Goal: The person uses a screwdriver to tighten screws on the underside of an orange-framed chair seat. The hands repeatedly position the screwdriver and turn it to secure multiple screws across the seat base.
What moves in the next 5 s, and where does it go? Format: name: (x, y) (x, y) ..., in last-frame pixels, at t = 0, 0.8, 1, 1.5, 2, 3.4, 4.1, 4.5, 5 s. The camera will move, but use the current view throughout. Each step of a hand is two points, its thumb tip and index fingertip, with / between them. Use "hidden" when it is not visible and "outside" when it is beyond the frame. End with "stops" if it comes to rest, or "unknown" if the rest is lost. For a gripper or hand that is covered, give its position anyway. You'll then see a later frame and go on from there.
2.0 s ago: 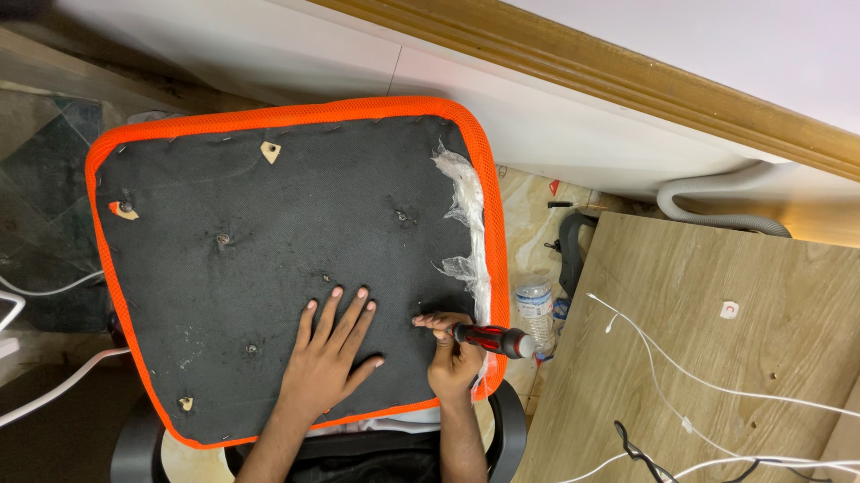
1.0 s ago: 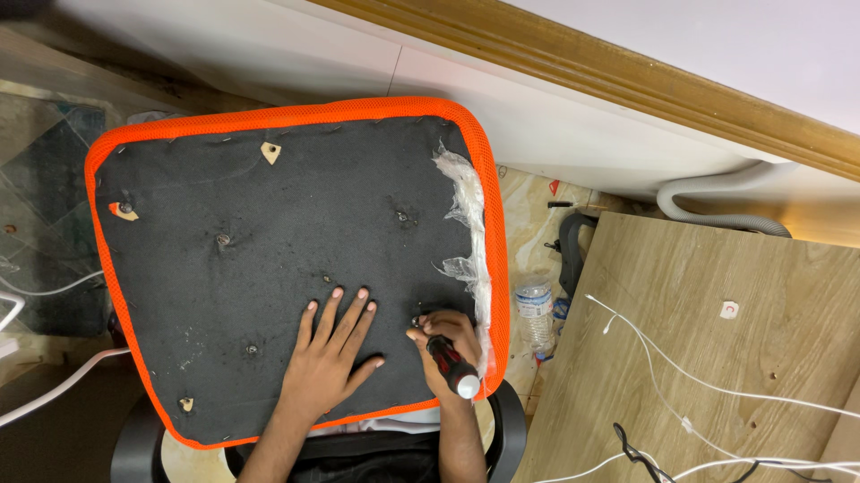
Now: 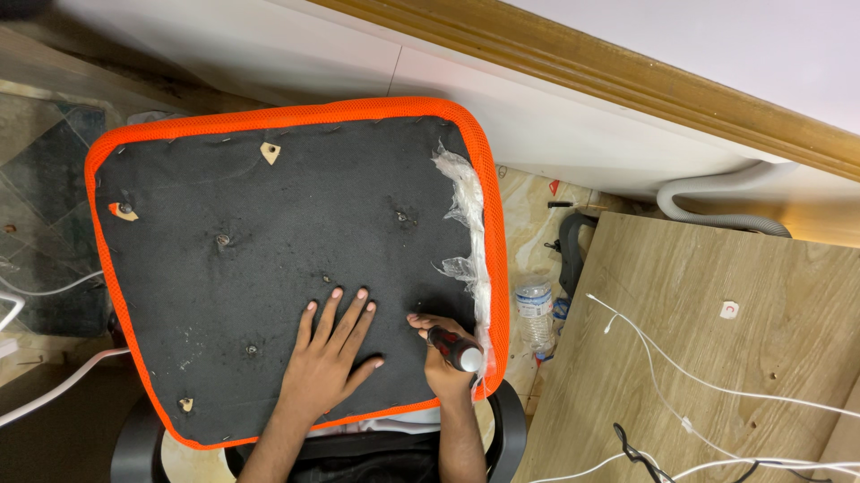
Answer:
red and black screwdriver: (447, 343) (440, 349) (439, 352) (448, 355) (451, 365) (464, 363) (471, 356) (486, 348) (485, 344)
left hand: (385, 363)/(369, 308) (385, 362)/(369, 309) (384, 363)/(369, 308) (385, 363)/(370, 309) (385, 363)/(369, 309) (387, 362)/(372, 309) (385, 363)/(370, 309) (386, 360)/(372, 310) (369, 336)/(315, 290)
right hand: (427, 329)/(423, 322) (411, 343)/(442, 313) (420, 333)/(426, 311) (431, 354)/(441, 318) (419, 361)/(442, 342) (452, 366)/(449, 327) (442, 362)/(446, 333) (452, 350)/(465, 324) (453, 352)/(465, 321)

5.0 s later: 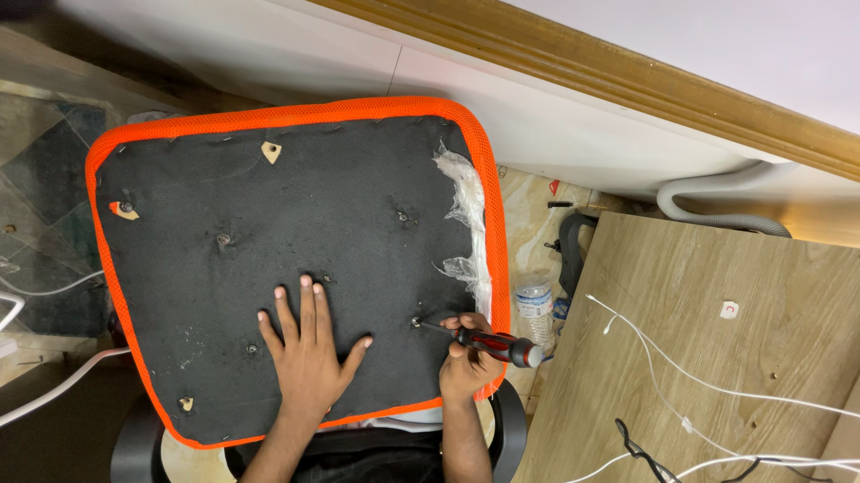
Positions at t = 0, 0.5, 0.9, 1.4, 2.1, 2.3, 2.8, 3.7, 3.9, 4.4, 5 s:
orange-edged chair seat with black underside: (298, 268) (309, 271) (311, 258) (311, 259) (296, 277) (299, 283) (284, 276) (250, 269) stops
red and black screwdriver: (485, 342) (488, 273) (497, 227) (499, 238) (476, 299) (479, 301) (448, 300) (444, 320) (426, 329) (434, 323) (445, 337)
left hand: (369, 335)/(314, 289) (386, 332)/(343, 276) (397, 309)/(362, 253) (395, 313)/(363, 257) (325, 320)/(274, 269) (332, 333)/(284, 284) (333, 337)/(295, 291) (401, 356)/(384, 309) (400, 351)/(381, 306) (399, 345)/(381, 301) (400, 352)/(382, 308)
right hand: (453, 350)/(465, 319) (462, 274)/(465, 255) (470, 224)/(474, 207) (469, 234)/(476, 214) (426, 283)/(457, 267) (432, 300)/(460, 280) (421, 323)/(429, 296) (411, 324)/(418, 299) (396, 328)/(404, 304) (401, 324)/(402, 300) (412, 341)/(418, 309)

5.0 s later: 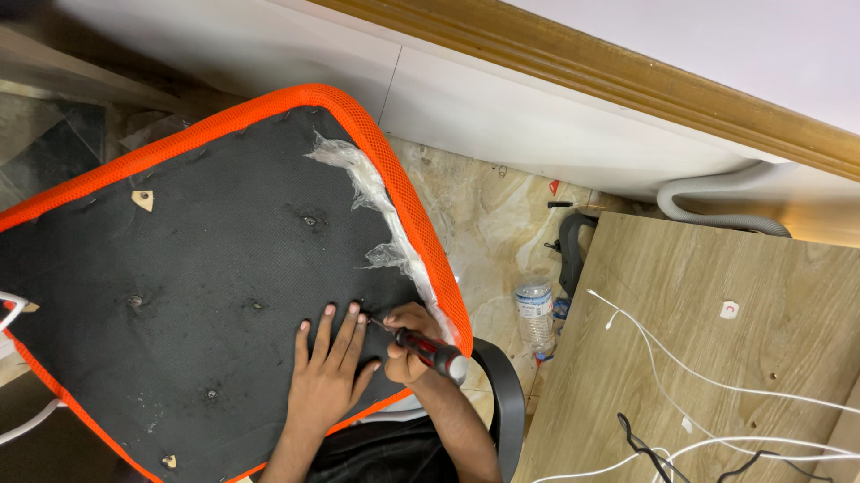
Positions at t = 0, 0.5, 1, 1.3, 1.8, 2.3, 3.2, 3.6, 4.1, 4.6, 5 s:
red and black screwdriver: (419, 346) (410, 361) (392, 357) (369, 353) (355, 334) (359, 334) (355, 385) (339, 401) (342, 372) (353, 369) (344, 388)
left hand: (378, 362)/(359, 318) (375, 361)/(355, 320) (371, 358)/(351, 317) (363, 357)/(348, 315) (365, 359)/(344, 328) (364, 361)/(348, 329) (357, 357)/(345, 315) (354, 358)/(345, 313) (362, 362)/(347, 319) (360, 360)/(346, 316) (356, 357)/(346, 314)
right hand: (385, 351)/(392, 319) (377, 359)/(382, 331) (362, 360)/(369, 326) (338, 346)/(358, 323) (336, 336)/(342, 306) (344, 351)/(353, 306) (306, 438)/(335, 385) (301, 432)/(328, 405) (322, 415)/(342, 354) (327, 411)/(336, 365) (326, 432)/(335, 378)

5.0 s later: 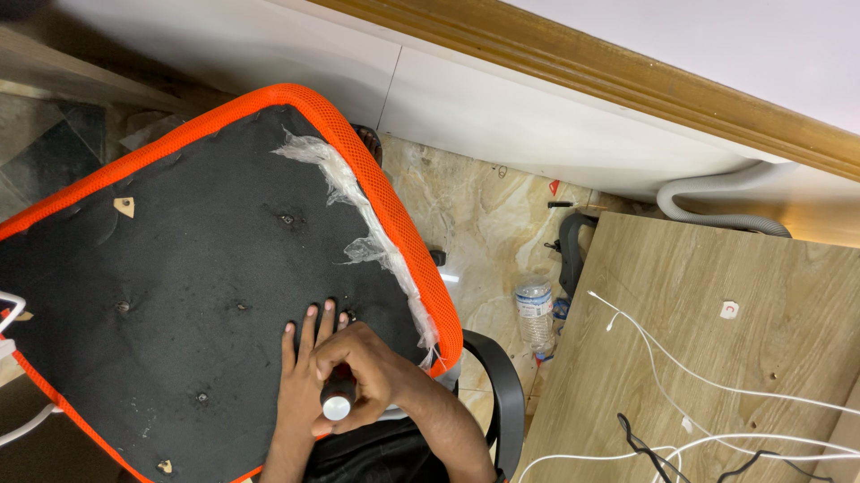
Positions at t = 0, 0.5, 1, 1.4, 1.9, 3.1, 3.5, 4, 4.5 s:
red and black screwdriver: (340, 388) (360, 366) (335, 339) (296, 346) (349, 345) (369, 322) (375, 332) (368, 329) (355, 343)
right hand: (322, 433)/(331, 378) (388, 381)/(341, 361) (337, 342)/(332, 314) (332, 324)/(332, 314) (343, 334)/(340, 318) (340, 319)/(346, 311) (349, 327)/(346, 318) (363, 326)/(349, 316) (356, 323)/(347, 319)

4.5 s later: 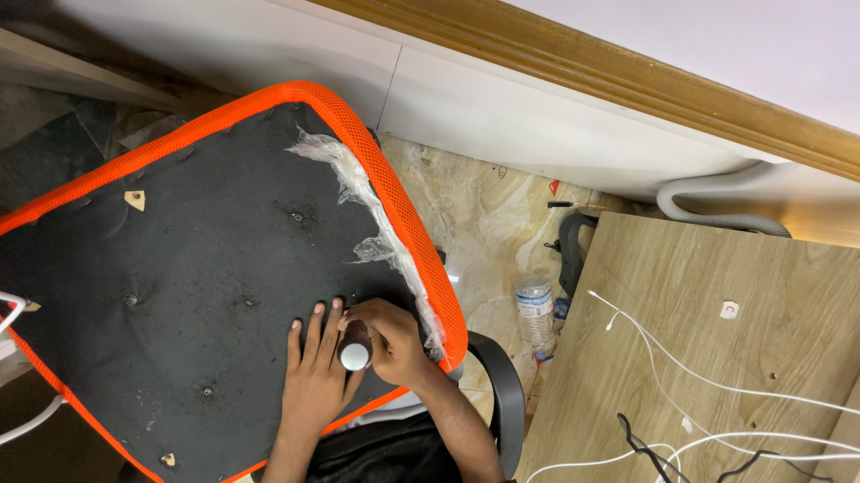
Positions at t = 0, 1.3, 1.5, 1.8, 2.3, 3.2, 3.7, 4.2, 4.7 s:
orange-edged chair seat with black underside: (214, 286) (247, 284) (257, 289) (267, 292) (258, 288) (231, 282) stops
red and black screwdriver: (356, 342) (417, 350) (425, 356) (438, 358) (410, 346) (371, 272) (371, 272) (372, 271) (393, 311)
left hand: (366, 359)/(346, 321) (380, 375)/(369, 332) (382, 380)/(375, 336) (381, 385)/(378, 341) (381, 382)/(374, 332) (374, 364)/(360, 320) (356, 350)/(327, 310) (355, 352)/(313, 319) (371, 361)/(358, 338)
right hand: (358, 323)/(349, 319) (380, 337)/(387, 330) (396, 339)/(401, 328) (389, 351)/(403, 340) (382, 348)/(385, 338) (377, 331)/(375, 327) (389, 311)/(392, 286) (338, 303)/(368, 260) (365, 331)/(388, 317)

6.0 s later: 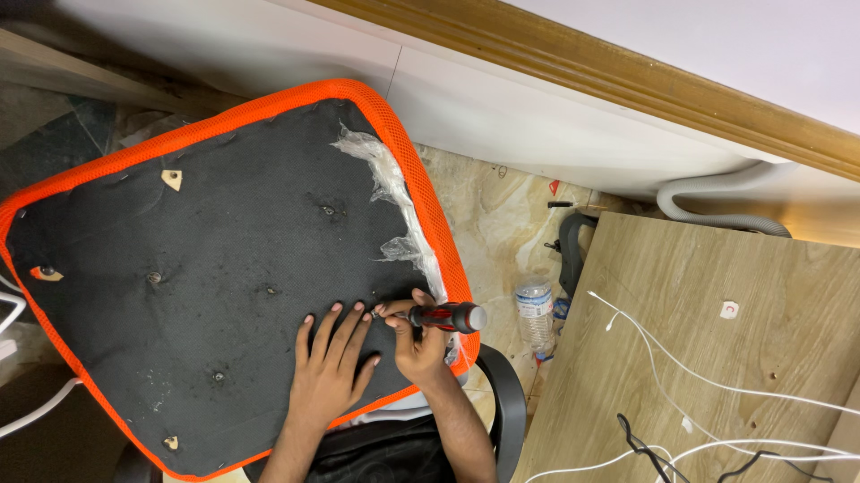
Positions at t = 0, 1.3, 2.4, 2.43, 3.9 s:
red and black screwdriver: (433, 317) (393, 334) (401, 332) stops
right hand: (395, 312)/(416, 285) (366, 339)/(370, 319) (380, 323)/(373, 313) stops

